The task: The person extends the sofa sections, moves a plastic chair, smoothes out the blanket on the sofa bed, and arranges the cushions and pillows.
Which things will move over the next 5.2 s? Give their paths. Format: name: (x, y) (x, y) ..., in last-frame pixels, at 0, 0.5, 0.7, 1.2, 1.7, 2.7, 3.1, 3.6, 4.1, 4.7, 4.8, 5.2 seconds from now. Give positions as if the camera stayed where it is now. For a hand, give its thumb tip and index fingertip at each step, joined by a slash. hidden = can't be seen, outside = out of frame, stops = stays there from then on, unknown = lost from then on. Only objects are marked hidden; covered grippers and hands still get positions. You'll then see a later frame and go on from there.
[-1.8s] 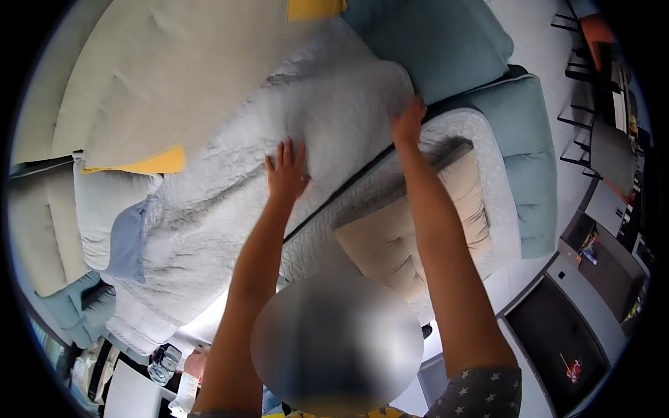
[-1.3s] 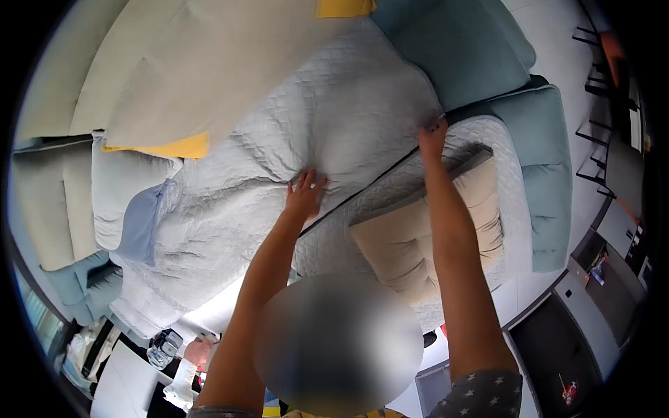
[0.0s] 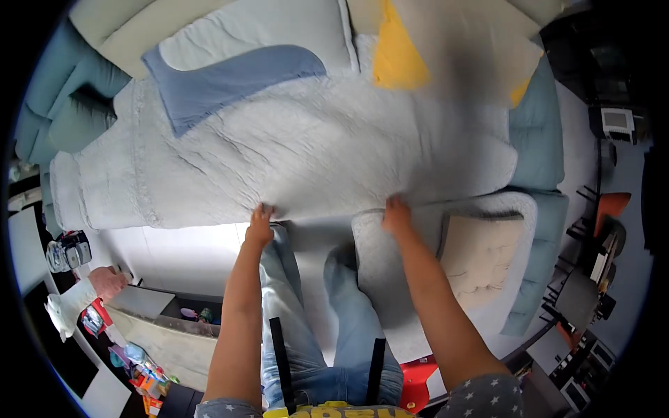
blue and white pillow: (246, 52) (246, 52) (246, 52) (246, 52) (242, 57) (227, 141) (298, 281) (415, 337) (466, 306) (459, 306) (456, 294) (456, 294)
beige pillow with yellow corners: (455, 52) (455, 52) (455, 52) (455, 52) (455, 52) (455, 52) (455, 52) (455, 52) (455, 52) (455, 52) (455, 52) (470, 58)
left hand: (269, 232)/(271, 208) (203, 192)/(199, 171) (177, 176)/(175, 156) (157, 223)/(160, 219) (138, 140)/(134, 121) (117, 155)/(108, 108) (191, 274)/(202, 254) (445, 363)/(479, 359) (397, 247)/(442, 217) (380, 60)/(401, 29) (402, 43)/(411, 11) (408, 16)/(395, 8)
right hand: (388, 216)/(390, 200) (305, 193)/(307, 175) (229, 165)/(226, 143) (198, 155)/(202, 145) (202, 35)/(208, 8) (183, 130)/(185, 128) (268, 357)/(272, 356) (436, 389)/(441, 387) (445, 324)/(462, 316) (461, 263)/(475, 262) (466, 233)/(481, 230) (467, 185)/(475, 174)

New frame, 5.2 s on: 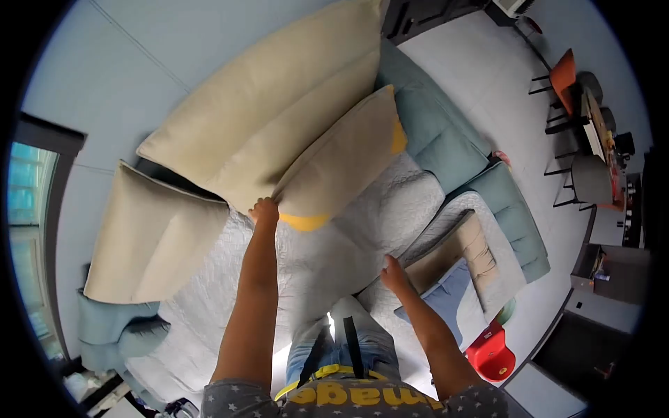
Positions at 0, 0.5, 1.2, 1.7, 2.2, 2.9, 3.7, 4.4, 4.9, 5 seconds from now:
beige pillow with yellow corners: (340, 162) (314, 227) (237, 396) (187, 393) (172, 367) (186, 358) stops
large beige back cushion: (152, 238) (152, 238) (152, 238) (152, 238) (152, 238) (144, 237) (184, 293) (233, 359) (314, 399) (330, 401)
left hand: (278, 205)/(268, 202) (268, 288)/(265, 281) outside outside (205, 392)/(194, 391) (221, 393)/(212, 390) (162, 366)/(145, 359) (177, 407)/(168, 405) outside outside
right hand: (384, 269)/(388, 255) (355, 229)/(345, 194) (226, 371)/(212, 365) (170, 403)/(171, 398) (154, 358)/(149, 350) (115, 286)/(100, 268) (186, 337)/(158, 321) outside/(236, 417) outside outside

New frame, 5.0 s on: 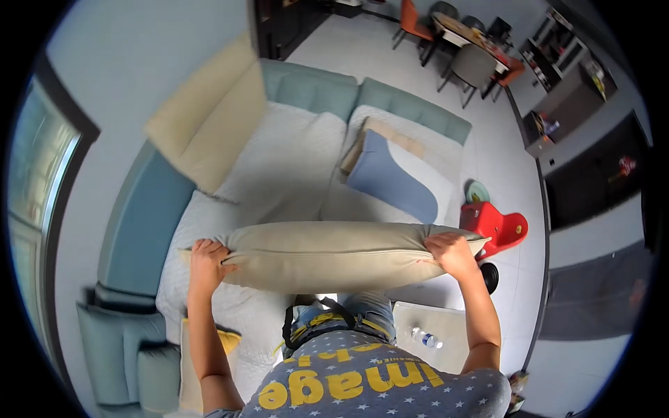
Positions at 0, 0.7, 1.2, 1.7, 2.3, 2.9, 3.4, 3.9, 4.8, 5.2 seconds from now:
large beige back cushion: (329, 256) (399, 172) (390, 161) stops
long beige back cushion: (209, 117) (209, 117) (209, 117) (209, 117) (215, 113) (239, 123) (259, 180) (251, 186) (366, 71) (402, 139)
left hand: (237, 269)/(225, 257) (383, 130)/(388, 120) (384, 137)/(379, 131) (233, 129)/(222, 117) (169, 117)/(160, 120) (207, 132)/(206, 132) (251, 261)/(246, 259) (225, 267)/(222, 265) (280, 54)/(283, 48) (360, 146)/(361, 145)
right hand: (426, 257)/(433, 246) (452, 156)/(455, 154) (433, 150)/(439, 147) (322, 121)/(324, 111) (267, 138)/(263, 134) (303, 111)/(298, 105) (287, 87)/(275, 71) (261, 96)/(261, 96) (486, 67)/(487, 62) (473, 172)/(474, 163)

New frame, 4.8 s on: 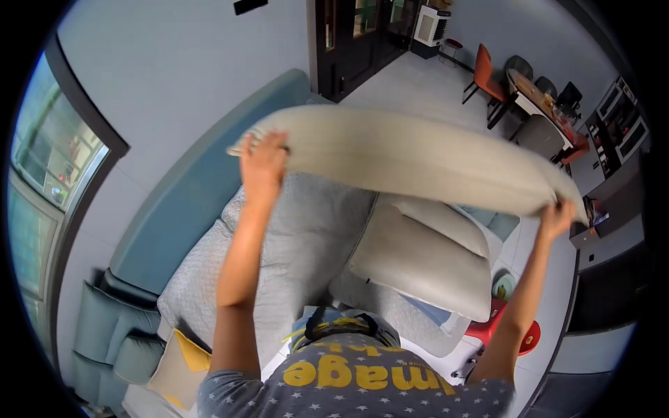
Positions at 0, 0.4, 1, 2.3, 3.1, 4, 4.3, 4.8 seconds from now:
gray quilted sofa cover: (277, 256) (277, 256) (277, 256) (277, 256) (259, 258) (272, 248) (280, 245) (282, 251)
long beige back cushion: (413, 159) (436, 236) (426, 241) (383, 176) stops
left hand: (281, 161)/(285, 154) (374, 260)/(375, 258) (336, 273)/(345, 264) (224, 235)/(219, 234) (200, 238)/(198, 236) (252, 217)/(245, 207) (285, 214)/(280, 202) (283, 214)/(278, 203)
right hand: (552, 203)/(556, 197) (493, 303)/(498, 294) (462, 262)/(469, 252) (269, 191)/(268, 187) (235, 191)/(235, 189) (280, 191)/(282, 183) (305, 185)/(312, 177) (324, 205)/(326, 197)

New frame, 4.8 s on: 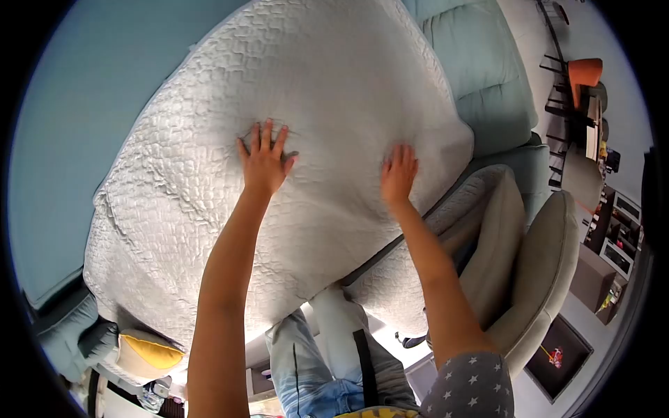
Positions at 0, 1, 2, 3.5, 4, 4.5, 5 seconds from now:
gray quilted sofa cover: (261, 188) (242, 206) (130, 309) (310, 365) stops
long beige back cushion: (541, 277) (541, 277) (541, 277) (541, 277) (541, 277) (541, 277) (488, 320)
left hand: (293, 160)/(287, 129) (354, 254)/(366, 241) (120, 297)/(112, 298) (152, 326)/(148, 322) (335, 408)/(340, 401) (500, 408)/(510, 396) (564, 273)/(565, 247)
right hand: (387, 160)/(397, 144) (430, 162)/(447, 155) (113, 259)/(102, 247) (279, 260)/(285, 239) outside outside (498, 368)/(503, 365)

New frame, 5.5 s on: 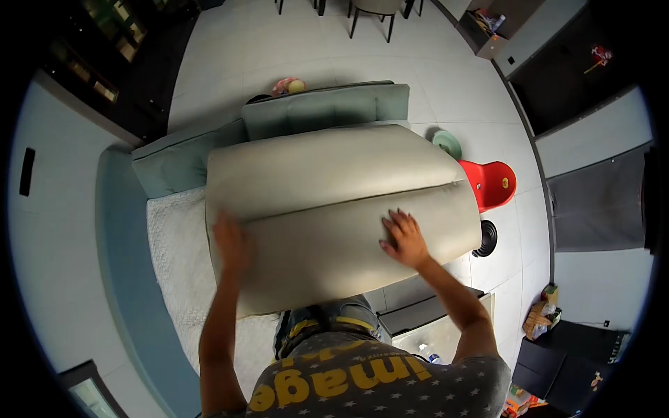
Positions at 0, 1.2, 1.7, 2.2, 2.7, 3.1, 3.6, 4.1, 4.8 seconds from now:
long beige back cushion: (340, 214) (336, 203) (310, 149) (181, 205) (155, 240) (130, 247) (135, 247) stops
left hand: (249, 233)/(236, 217) (286, 264)/(289, 244) (210, 202)/(200, 187) (130, 316)/(103, 295) (134, 327)/(132, 329) (96, 316)/(97, 319) (123, 311)/(110, 307) (172, 311)/(173, 309) (233, 370)/(220, 366)
right hand: (389, 238)/(391, 216) (405, 255)/(413, 228) (366, 143)/(370, 116) (114, 201)/(115, 179) (96, 246)/(95, 231) (75, 236)/(76, 227) (187, 241)/(187, 238) (207, 278)/(208, 274) (216, 357)/(220, 362)

